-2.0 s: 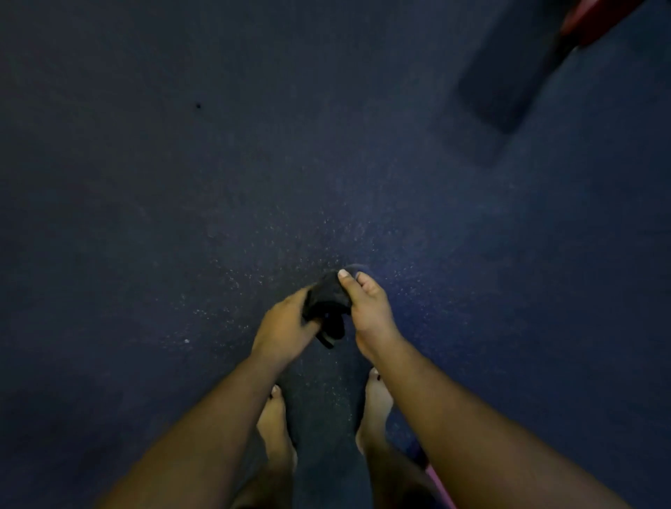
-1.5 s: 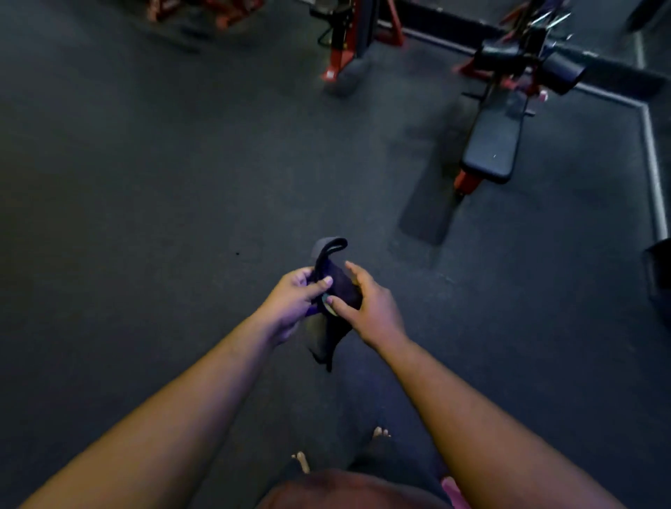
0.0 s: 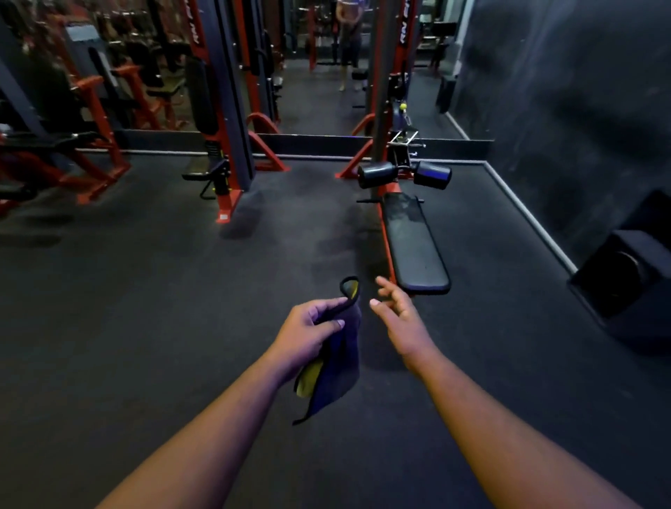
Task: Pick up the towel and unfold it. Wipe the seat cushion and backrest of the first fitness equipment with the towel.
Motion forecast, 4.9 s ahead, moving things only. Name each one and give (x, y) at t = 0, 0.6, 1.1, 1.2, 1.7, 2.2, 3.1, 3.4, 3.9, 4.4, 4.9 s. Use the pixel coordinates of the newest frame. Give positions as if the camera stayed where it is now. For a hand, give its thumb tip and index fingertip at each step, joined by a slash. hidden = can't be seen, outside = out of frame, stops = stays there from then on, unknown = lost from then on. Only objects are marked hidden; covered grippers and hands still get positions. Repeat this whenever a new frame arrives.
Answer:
dark gray towel with lime-green underside: (333, 357) (392, 260) (393, 229) (391, 225) (408, 203) (431, 202) (456, 233) (426, 250) (423, 260) (420, 263) (410, 270)
left hand: (339, 327)/(347, 301) (373, 237)/(375, 241) (382, 206)/(370, 208) (387, 211)/(373, 205) (394, 203)/(388, 201) (410, 188)/(413, 198) (465, 237)/(442, 246) (442, 261)/(432, 270) (433, 277)/(420, 285) (436, 278)/(424, 287) (434, 279)/(423, 290)
right hand: (369, 301)/(372, 282) (405, 217)/(398, 220) (410, 213)/(420, 213) (410, 225)/(418, 216) (422, 195)/(423, 193) (428, 193)/(423, 197) (455, 224)/(437, 222) (427, 251)/(410, 244) (421, 272)/(405, 265) (412, 272)/(400, 267) (415, 286)/(397, 279)

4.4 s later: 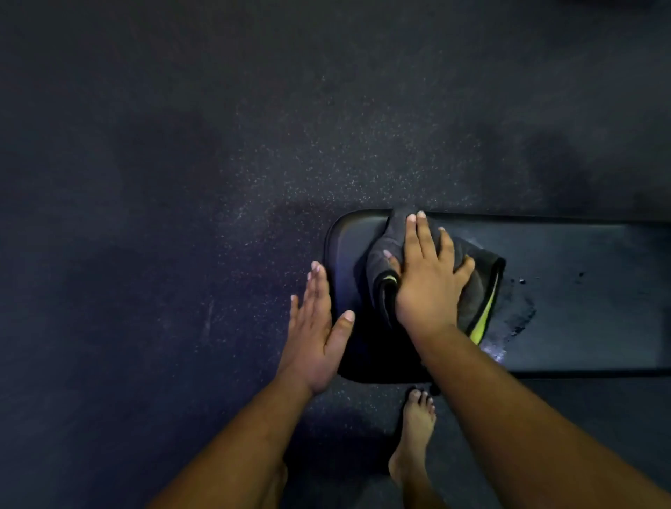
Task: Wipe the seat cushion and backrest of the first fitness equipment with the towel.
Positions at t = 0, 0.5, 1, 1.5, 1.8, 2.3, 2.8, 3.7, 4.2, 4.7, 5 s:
dark gray towel with lime-green underside: (432, 281) (401, 242) (383, 304) (402, 329) (394, 238) (440, 241) (463, 299) (454, 320) (447, 297) (404, 243) (442, 348)
left hand: (347, 313)/(320, 266) (336, 302)/(311, 264) (304, 294)/(284, 262) (323, 310)/(305, 270) (350, 298)/(320, 256) (409, 306)/(370, 243) (411, 313)/(377, 248) (405, 309)/(383, 247) (403, 304)/(377, 240) (346, 299)/(314, 247) (373, 312)/(348, 257)
right hand: (390, 249)/(413, 214) (341, 254)/(356, 193) (302, 351)/(329, 266) (350, 352)/(350, 293) (342, 235)/(341, 193) (380, 236)/(388, 190) (418, 314)/(422, 260) (410, 313)/(424, 263) (396, 281)/(410, 235) (357, 231)/(367, 189) (412, 372)/(397, 319)

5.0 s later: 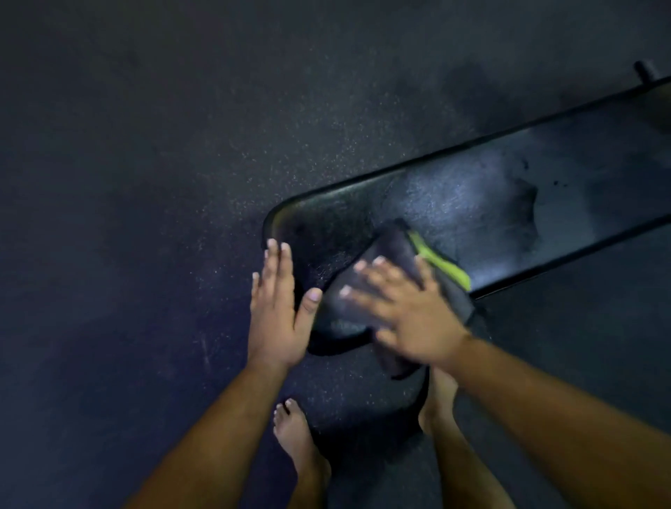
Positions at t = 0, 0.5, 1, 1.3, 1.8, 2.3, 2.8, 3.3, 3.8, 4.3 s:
dark gray towel with lime-green underside: (398, 296) (545, 227) (575, 211) (502, 167) (547, 152) (573, 207) (612, 199) (584, 179) (651, 174) outside
left hand: (314, 286)/(283, 245) (422, 250)/(389, 206) (440, 246)/(412, 197) (432, 247)/(401, 200) (441, 250)/(407, 199) (473, 255)/(443, 205) (549, 193)/(513, 148) (543, 201)/(504, 146) (568, 195)/(536, 147) (605, 164)/(588, 114)
right hand: (382, 327)/(350, 285) (509, 220)/(521, 180) (538, 209)/(559, 173) (474, 186)/(458, 145) (504, 156)/(514, 114) (533, 206)/(554, 165) (569, 201)/(585, 159) (542, 201)/(538, 156) (607, 177)/(627, 135) outside

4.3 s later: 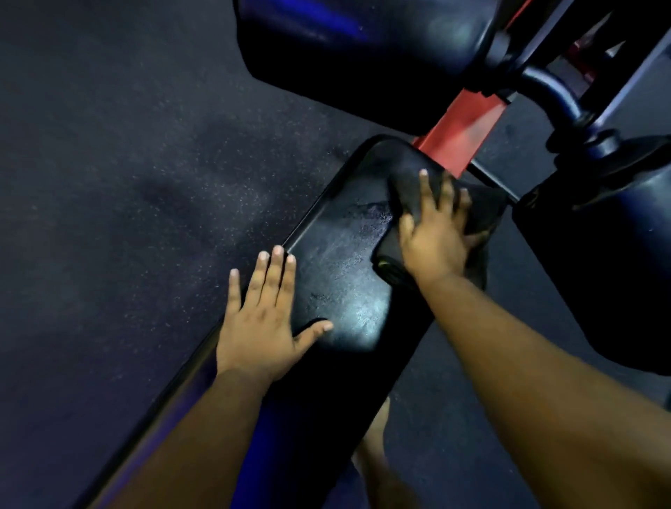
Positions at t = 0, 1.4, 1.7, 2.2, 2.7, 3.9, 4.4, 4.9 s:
dark gray towel with lime-green underside: (440, 231) (445, 236) (441, 241) (416, 203) (364, 221) (361, 270) (329, 293) (305, 398)
left hand: (328, 322)/(287, 260) (327, 324)/(294, 264) (326, 324)/(295, 262) (329, 318)/(296, 258) (311, 328)/(271, 271) (257, 427)/(220, 351) outside/(151, 442) outside
right hand: (406, 217)/(426, 173) (408, 238)/(431, 195) (407, 236)/(423, 190) (379, 191)/(399, 149) (318, 226)/(322, 180) (324, 285)/(319, 232) (286, 300)/(295, 247) (268, 416)/(269, 357)

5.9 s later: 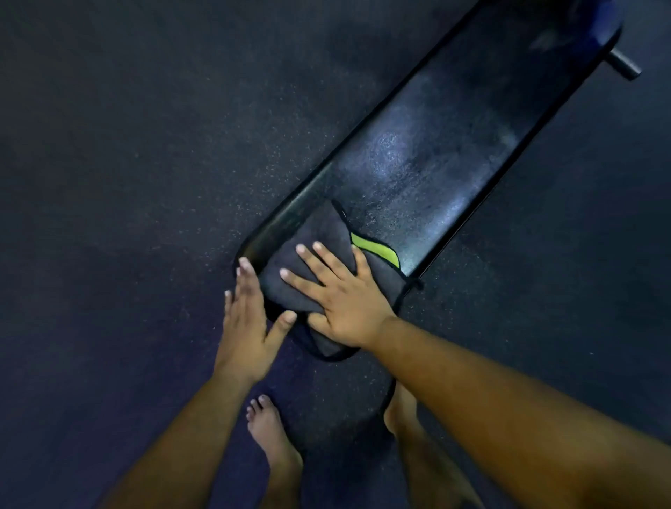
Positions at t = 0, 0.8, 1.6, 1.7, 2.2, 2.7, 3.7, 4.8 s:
dark gray towel with lime-green underside: (335, 278) outside hidden hidden hidden outside outside outside
left hand: (294, 311)/(248, 264) outside unknown
right hand: (310, 312)/(289, 268) outside/(122, 508) unknown

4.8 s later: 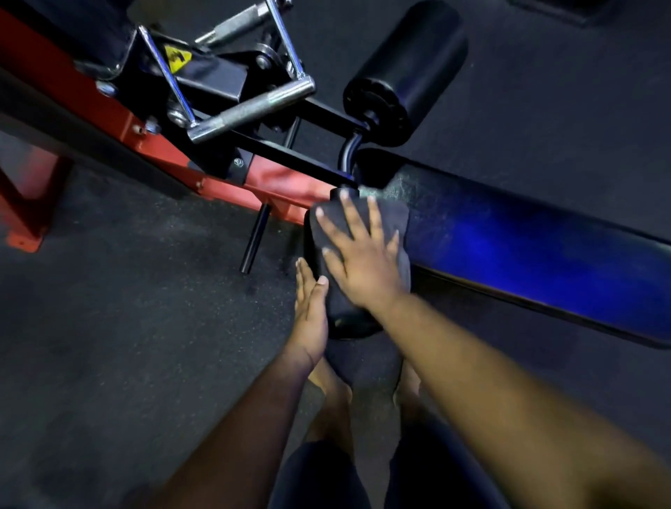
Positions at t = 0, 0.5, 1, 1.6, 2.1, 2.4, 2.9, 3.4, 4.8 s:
dark gray towel with lime-green underside: (360, 260) (365, 239) (404, 288) (424, 66) (424, 51) (415, 68) (430, 50) (422, 85) (418, 159)
left hand: (329, 272)/(303, 257) (355, 289)/(319, 242) (372, 264)/(331, 223) (400, 140)/(356, 64) (391, 135)/(349, 62) (378, 142)/(356, 75) (376, 140)/(343, 83) (374, 139)/(350, 61) (501, 197)/(453, 182)
right hand: (323, 251)/(318, 210) (334, 231)/(337, 191) (401, 272)/(392, 239) (384, 64)/(383, 39) (384, 43)/(379, 34) (367, 78)/(376, 53) (404, 28)/(450, 29) (414, 73)/(444, 59) (415, 132)/(405, 141)

